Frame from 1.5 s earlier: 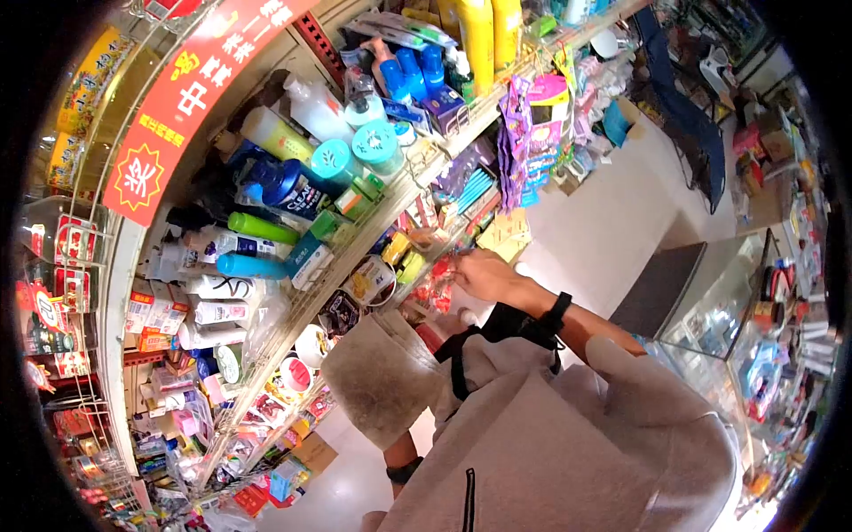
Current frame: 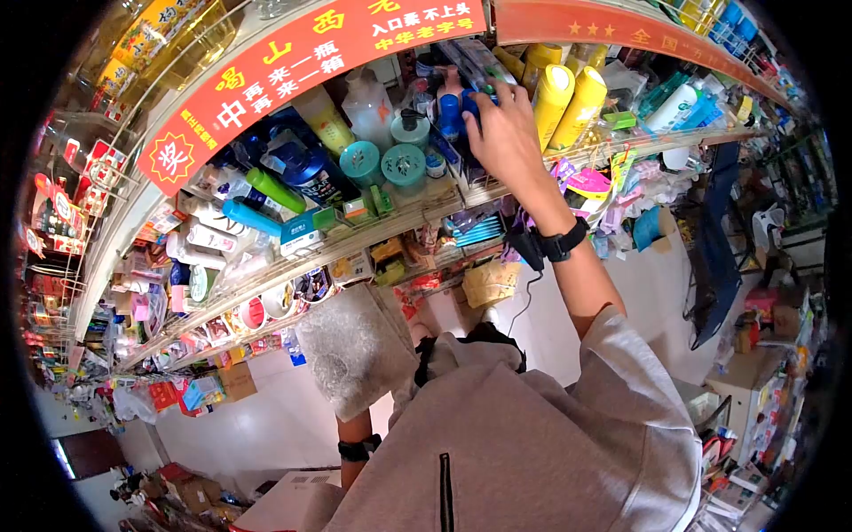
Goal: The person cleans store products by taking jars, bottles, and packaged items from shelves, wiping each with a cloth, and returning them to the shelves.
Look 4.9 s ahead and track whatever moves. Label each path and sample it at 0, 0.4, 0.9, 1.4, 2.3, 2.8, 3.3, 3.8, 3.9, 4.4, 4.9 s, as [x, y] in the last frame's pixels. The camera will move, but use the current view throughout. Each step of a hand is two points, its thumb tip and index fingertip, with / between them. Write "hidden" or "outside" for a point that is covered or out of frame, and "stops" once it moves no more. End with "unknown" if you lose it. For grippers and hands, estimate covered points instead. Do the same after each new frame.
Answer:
grey folded cloth: [354, 348] [354, 345] [352, 349] [354, 347] [386, 299] [387, 291] [376, 290] [398, 290] [397, 291] [396, 297] [391, 295]
pink pump bottle: [450, 86] [450, 86] [442, 93] [424, 66] [418, 258] [426, 249] [433, 258] [408, 268] [413, 273] [411, 265] [406, 276]
left hand: [314, 375]/[338, 354] [314, 387]/[337, 368] [317, 395]/[338, 377] [315, 386]/[336, 369] [353, 282]/[399, 264] [354, 282]/[418, 254] [348, 270]/[401, 252] [358, 266]/[376, 249] [359, 262]/[377, 247] [356, 270]/[391, 252] [363, 260]/[401, 253]
right hand: [472, 115]/[477, 98] [461, 102]/[463, 89] [442, 74]/[442, 57] [454, 40]/[460, 20] [444, 252]/[446, 221] [439, 262]/[428, 258] [436, 276]/[439, 255] [413, 295]/[417, 262] [419, 294]/[421, 266] [419, 287]/[427, 263] [419, 296]/[417, 260]

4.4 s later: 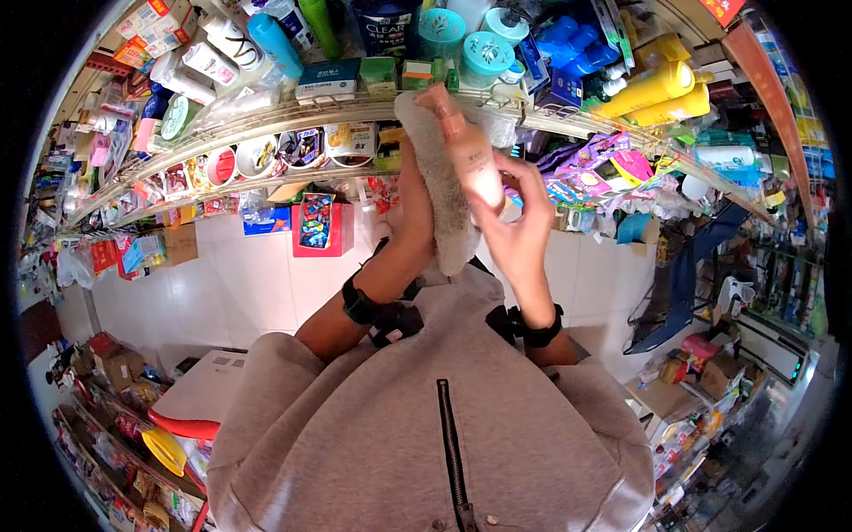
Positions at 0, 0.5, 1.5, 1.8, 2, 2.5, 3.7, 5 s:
grey folded cloth: [439, 186] [433, 180] [462, 190] [468, 189] [455, 185] [448, 193] [471, 183] [461, 205]
pink pump bottle: [471, 157] [462, 167] [496, 173] [501, 172] [495, 176] [486, 169] [531, 200] [536, 195]
left hand: [405, 137]/[452, 133] [416, 129]/[465, 139] [436, 135]/[481, 142] [448, 138]/[476, 142] [449, 136]/[472, 140] [427, 135]/[476, 139] [475, 145]/[486, 150] [452, 164]/[475, 172]
right hand: [480, 184]/[499, 163] [479, 194]/[491, 154] [518, 186]/[523, 169] [497, 207]/[520, 172] [492, 209]/[515, 168] [490, 199]/[514, 163] [519, 224]/[553, 186] [524, 216]/[548, 176]

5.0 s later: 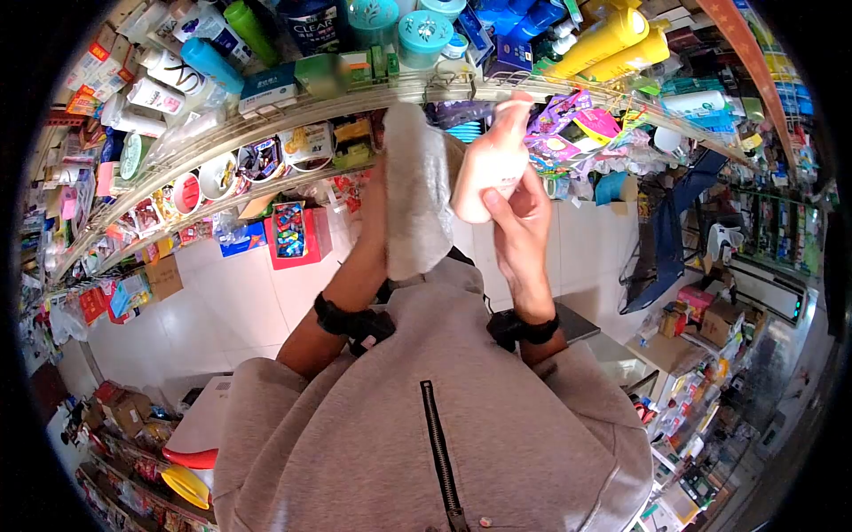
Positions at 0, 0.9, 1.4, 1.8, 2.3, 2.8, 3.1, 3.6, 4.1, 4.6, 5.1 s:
grey folded cloth: [417, 190] [351, 223] [324, 227] [320, 226] [337, 229] [348, 202] [347, 196] [332, 202] [268, 250] [228, 294] [231, 274]
pink pump bottle: [491, 166] [530, 25] outside outside outside stops
left hand: [400, 150]/[427, 154] [326, 164]/[353, 150] [296, 175]/[322, 154] [283, 195]/[315, 172] [295, 197]/[326, 173] [319, 200]/[345, 179] [323, 188]/[351, 171] [313, 203]/[337, 178] [248, 259]/[259, 237] [209, 287]/[218, 264] [203, 275]/[214, 251]
right hand: [481, 190]/[502, 145] [511, 39]/outside outside outside outside [350, 259]/[351, 211] [362, 237]/[358, 207] [304, 235]/[311, 205] [337, 173]/[342, 168] [268, 175]/[262, 149] [269, 150]/[270, 135]

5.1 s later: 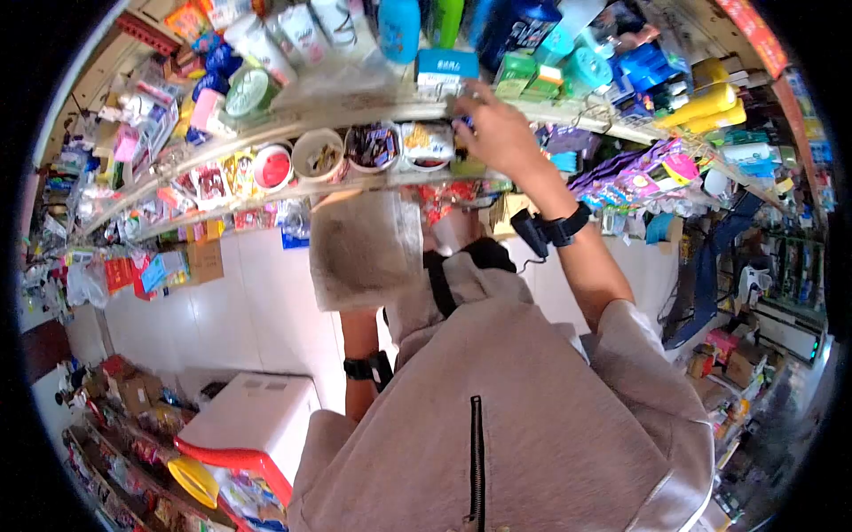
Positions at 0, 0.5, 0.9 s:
grey folded cloth: [366, 250] [395, 230] [456, 199]
left hand: [329, 245]/[346, 222] [371, 203]/[390, 184] [427, 182]/[446, 166]
right hand: [461, 126]/[461, 113] [444, 217]/[441, 202] [439, 260]/[435, 219]

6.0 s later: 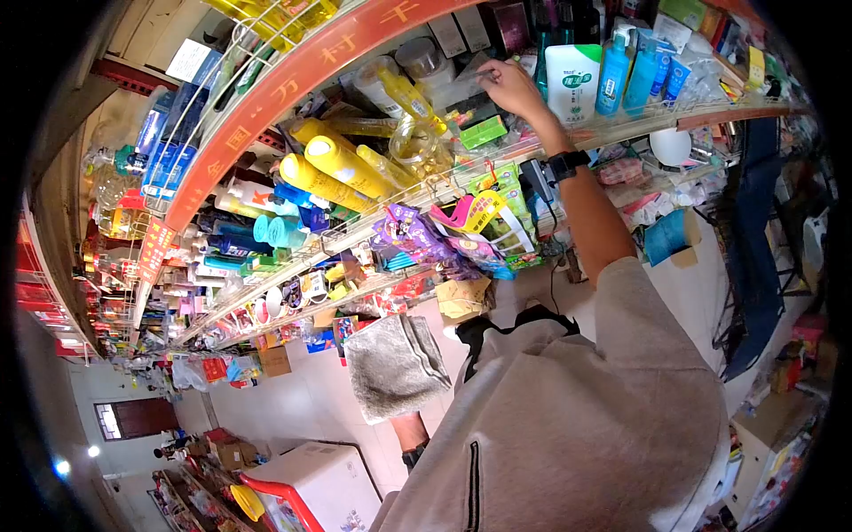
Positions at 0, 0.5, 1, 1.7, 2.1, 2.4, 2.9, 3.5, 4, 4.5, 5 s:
grey folded cloth: hidden hidden [399, 306] [415, 335] [418, 344] [430, 350] [418, 344] [408, 321] [423, 333] [433, 357] [422, 341]
clear plastic box of hair ties: [462, 90] [476, 90] [436, 278] [443, 308] [439, 297] [436, 309] [437, 330] [440, 342] [465, 311] [450, 323] [432, 293]
right hand: [481, 81]/[486, 71] [487, 103]/[510, 54] [460, 307]/[444, 261] [482, 338]/[430, 268] [469, 331]/[439, 249] [465, 338]/[431, 265] [474, 355]/[418, 301] [483, 364]/[427, 309] [495, 359]/[472, 255] [482, 345]/[442, 282] [446, 328]/[445, 247]

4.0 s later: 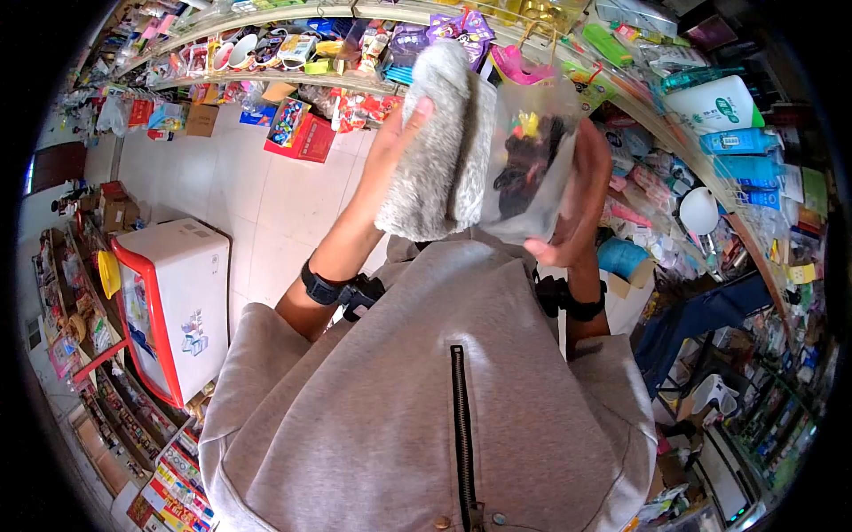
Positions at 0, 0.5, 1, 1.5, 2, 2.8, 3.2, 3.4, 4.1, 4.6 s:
grey folded cloth: [435, 146] [427, 183] [420, 156] [401, 137] [403, 138] [428, 99] [430, 93] [404, 98] [398, 147] [393, 137]
clear plastic box of hair ties: [528, 160] [494, 158] [502, 110] [485, 127] [483, 119] [426, 162] [436, 148] [438, 164] [446, 147] [420, 157]
left hand: [427, 96]/[445, 97] [458, 133]/[463, 115] [394, 112]/[440, 108] [381, 88]/[435, 80] [380, 83]/[425, 76] [399, 98]/[436, 81] [410, 102]/[449, 90] [373, 109]/[421, 94] [371, 116]/[409, 98] [376, 122]/[416, 100]
right hand: [520, 240]/[584, 116] [496, 211]/[545, 109] [476, 160]/[567, 82] [507, 137]/[548, 91] [505, 132]/[542, 86] [449, 224]/[461, 129] [451, 217]/[481, 107] [457, 241]/[483, 122] [462, 208]/[483, 100] [438, 220]/[460, 113]

